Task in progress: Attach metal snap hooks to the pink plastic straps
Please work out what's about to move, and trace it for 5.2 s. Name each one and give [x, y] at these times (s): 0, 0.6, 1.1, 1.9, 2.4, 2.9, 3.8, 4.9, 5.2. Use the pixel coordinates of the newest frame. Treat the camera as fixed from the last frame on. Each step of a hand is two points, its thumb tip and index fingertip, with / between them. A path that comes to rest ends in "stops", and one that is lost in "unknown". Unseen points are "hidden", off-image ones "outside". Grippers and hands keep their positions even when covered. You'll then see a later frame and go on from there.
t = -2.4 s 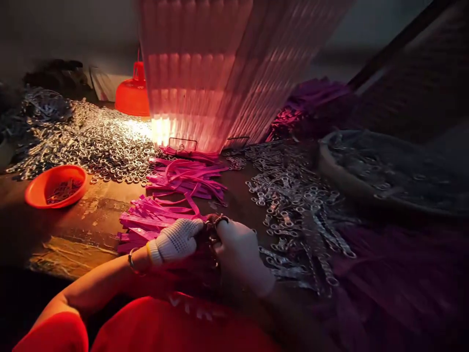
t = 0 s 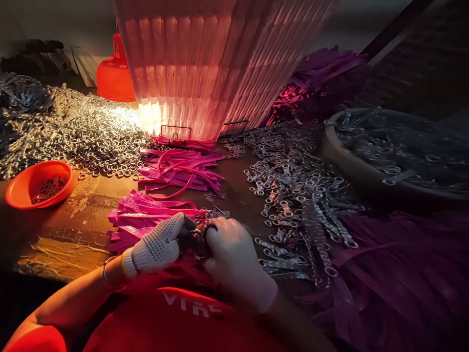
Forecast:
pink plastic strap: [187, 264] [165, 241] hidden hidden hidden hidden hidden hidden hidden
pink plastic strap: hidden hidden hidden [164, 194] [146, 205] [160, 212] [190, 224] [195, 227] [196, 223]
left hand: [192, 241]/[197, 236] [214, 195]/[217, 198] unknown
right hand: [208, 246]/[205, 244] [226, 209]/[223, 218] [232, 217]/[220, 200] [230, 214]/[223, 210] [235, 217]/[228, 211] [234, 219]/[223, 208] [212, 216]/[208, 219] [221, 220]/[211, 216] [223, 220]/[211, 214]

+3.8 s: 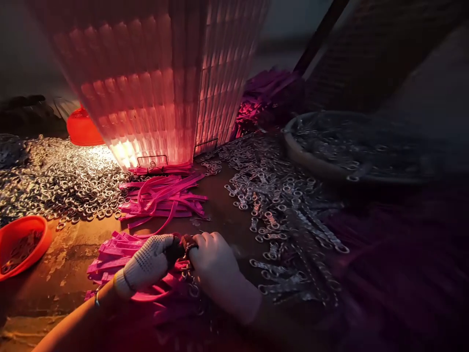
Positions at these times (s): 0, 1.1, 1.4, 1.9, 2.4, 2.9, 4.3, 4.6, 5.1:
pink plastic strap: [174, 269] [182, 269] [183, 263] [184, 254] hidden hidden hidden hidden hidden
metal snap hooks: hidden hidden hidden hidden [168, 268] [185, 254] hidden hidden hidden
left hand: [181, 248]/[178, 260] [183, 253]/[185, 260] [181, 259]/[194, 256] [186, 238]/[190, 242] [179, 239]/[189, 239] [187, 260]/[187, 226] unknown
right hand: [197, 252]/[193, 257] [207, 255]/[197, 250] [210, 253]/[198, 248] [217, 248]/[218, 247] [243, 209]/[242, 208] [205, 260]/[182, 238] [220, 236]/[211, 232] [220, 236]/[211, 233] [224, 231]/[220, 243]

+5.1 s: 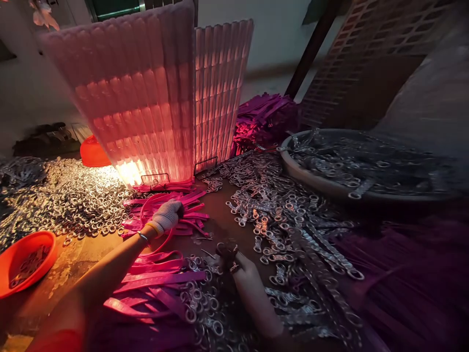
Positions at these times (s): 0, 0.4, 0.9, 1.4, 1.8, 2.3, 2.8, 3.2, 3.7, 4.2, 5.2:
pink plastic strap: [180, 208] [143, 221] [176, 226] [179, 259] [176, 286] [175, 299] [170, 306] [171, 275] hidden hidden hidden
metal snap hooks: hidden hidden hidden hidden hidden hidden hidden hidden [147, 283] [157, 271] [164, 290]
left hand: [182, 213]/[183, 213] [145, 227]/[144, 227] [175, 248]/[179, 246] [185, 244]/[184, 253] [183, 259]/[177, 276] [177, 280]/[179, 285] [169, 288]/[174, 294] [155, 286]/[161, 276] [158, 264]/[162, 254] [151, 256]/[157, 243] [166, 272]/[163, 265]
right hand: [223, 250]/[220, 263] [223, 255]/[218, 260] [225, 257]/[217, 250] [221, 272]/[205, 255] [201, 284]/[191, 278] [189, 275]/[184, 272] [185, 292]/[184, 282] [198, 298]/[199, 288] [272, 212]/[270, 211] unknown

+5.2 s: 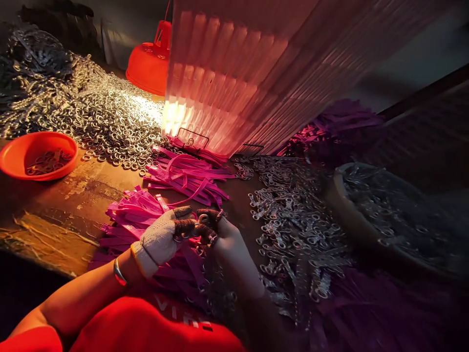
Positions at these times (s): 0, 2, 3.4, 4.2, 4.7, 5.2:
pink plastic strap: hidden [212, 183] [181, 258] hidden hidden hidden
left hand: [199, 222]/[196, 215] [220, 185]/[219, 188] [189, 241]/[184, 248] [168, 218]/[167, 213] [171, 216]/[177, 222] unknown
right hand: [199, 228]/[195, 217] [230, 231]/[219, 221] [202, 256]/[201, 249] [266, 213]/[254, 214] [349, 249]/[330, 241] [255, 216]/[249, 216]

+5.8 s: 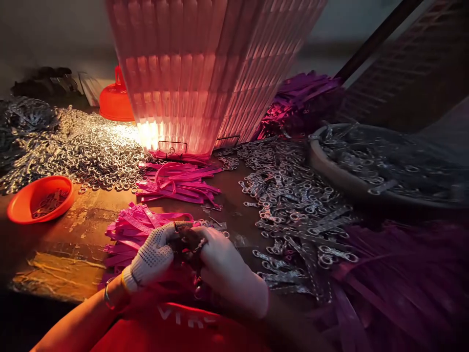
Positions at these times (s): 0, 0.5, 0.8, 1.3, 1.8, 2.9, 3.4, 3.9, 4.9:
pink plastic strap: hidden hidden hidden [196, 187] [184, 193] [184, 279] [187, 294] [195, 295] hidden
left hand: [183, 243]/[195, 230] [191, 243]/[193, 247] [179, 238]/[185, 235] [193, 198]/[191, 199] [173, 192]/[172, 200] [187, 245]/[187, 255] [202, 272]/[203, 279] [206, 279]/[208, 287] [184, 226]/[195, 223]
right hand: [191, 248]/[179, 237] [196, 254]/[183, 228] [194, 241]/[192, 238] [211, 201]/[206, 202] [212, 192]/[209, 192] [215, 256]/[203, 255] [224, 280]/[210, 267] [226, 282]/[222, 274] [253, 235]/[237, 220]

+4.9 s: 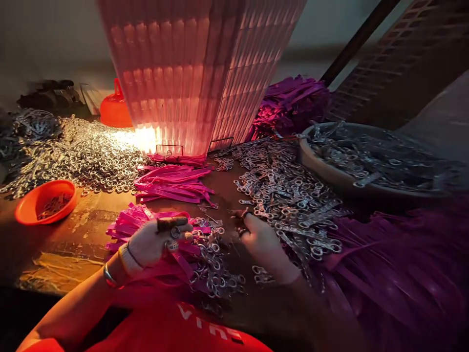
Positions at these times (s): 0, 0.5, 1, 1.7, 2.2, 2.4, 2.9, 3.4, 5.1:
pink plastic strap: hidden hidden hidden [187, 192] [171, 244] [177, 260] [185, 273] [191, 276] [171, 249]
metal snap hooks: [173, 238] [187, 251] [188, 241] hidden hidden hidden hidden hidden hidden
left hand: [179, 221]/[190, 219] [201, 252]/[196, 259] [184, 232]/[179, 235] [183, 208]/[188, 220] [155, 206]/[161, 205] [159, 206]/[158, 221] [178, 222]/[174, 239] [190, 224]/[180, 241] [151, 210]/[156, 205]
right hand: [247, 230]/[232, 218] [203, 243]/[190, 241] [195, 244]/[196, 246] [206, 193]/[206, 198] [201, 282]/[189, 283] [197, 254]/[186, 249] [195, 240]/[193, 242] [199, 244]/[198, 240] [245, 215]/[247, 215]

